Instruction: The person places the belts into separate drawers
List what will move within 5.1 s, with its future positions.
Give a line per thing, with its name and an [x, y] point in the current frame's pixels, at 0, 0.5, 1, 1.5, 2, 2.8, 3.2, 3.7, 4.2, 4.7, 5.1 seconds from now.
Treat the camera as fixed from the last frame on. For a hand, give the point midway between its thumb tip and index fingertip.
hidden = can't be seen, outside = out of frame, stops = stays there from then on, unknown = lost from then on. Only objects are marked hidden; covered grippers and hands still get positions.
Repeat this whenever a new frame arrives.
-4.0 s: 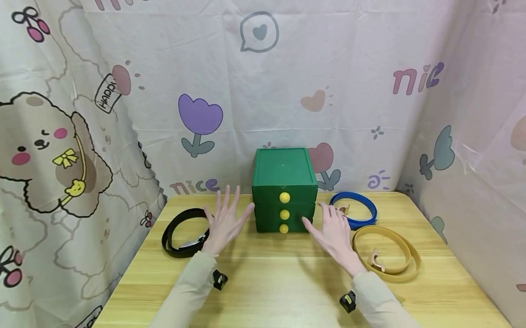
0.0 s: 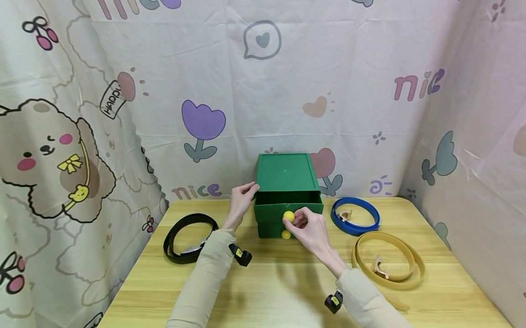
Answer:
green top drawer with yellow knob: [288, 212] [289, 216] [289, 219] [289, 222] [289, 224] [289, 228] stops
right hand: [283, 223] [284, 228] [284, 233] [285, 237] [285, 240] [284, 245] [284, 247] [284, 249] stops

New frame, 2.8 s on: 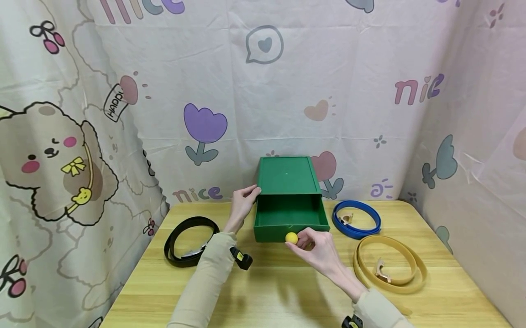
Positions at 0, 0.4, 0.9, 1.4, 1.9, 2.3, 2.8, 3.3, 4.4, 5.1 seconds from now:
right hand: [288, 247] [288, 249] [288, 252] [288, 253] [288, 253] [289, 254] [295, 253] [342, 249] [376, 281] [371, 284]

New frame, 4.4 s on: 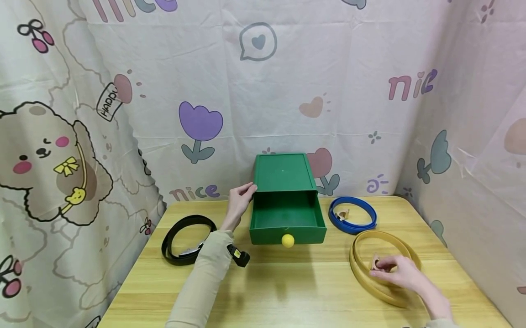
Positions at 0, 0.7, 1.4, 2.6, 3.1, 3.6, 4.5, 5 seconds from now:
coiled yellow belt: [385, 262] [384, 263] [386, 257] [387, 255] [387, 250] [385, 241] [370, 214] [349, 207]
right hand: [372, 277] [367, 279] [376, 279] [382, 278] [387, 270] [389, 260] [378, 234] [356, 229]

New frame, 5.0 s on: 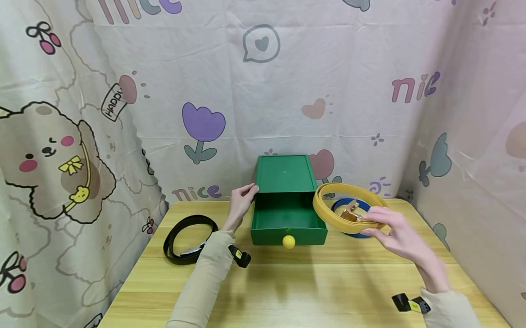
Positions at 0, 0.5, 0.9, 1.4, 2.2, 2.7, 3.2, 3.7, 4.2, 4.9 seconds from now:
coiled yellow belt: [350, 209] [334, 206] [317, 206] [300, 211] [288, 209] stops
right hand: [356, 231] [343, 229] [326, 227] [310, 228] [296, 218] [291, 218] [289, 222] [291, 225] [292, 226] [295, 228]

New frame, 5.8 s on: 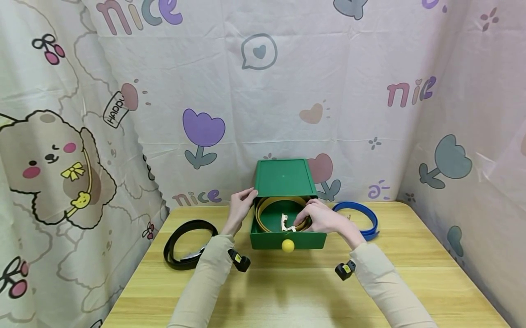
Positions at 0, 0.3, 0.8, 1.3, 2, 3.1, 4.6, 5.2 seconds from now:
right hand: [293, 233] [292, 231] [289, 228] [289, 220] [290, 213] [289, 231] [280, 252] [282, 251]

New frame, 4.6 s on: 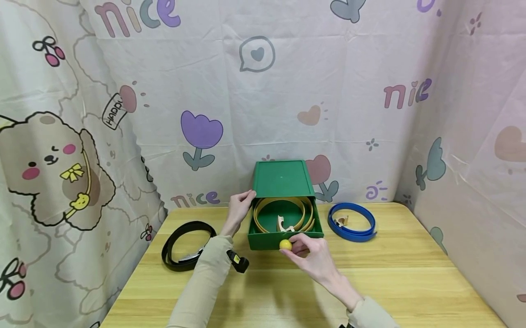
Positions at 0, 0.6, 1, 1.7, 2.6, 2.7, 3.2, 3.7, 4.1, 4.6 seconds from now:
green top drawer with yellow knob: [286, 237] [286, 236] [285, 235] [285, 232] [285, 228] [285, 227] [285, 224] [285, 221] stops
right hand: [279, 252] [281, 251] [280, 250] [280, 246] [280, 238] [280, 237] [279, 233] [279, 229] [279, 227] [279, 225]

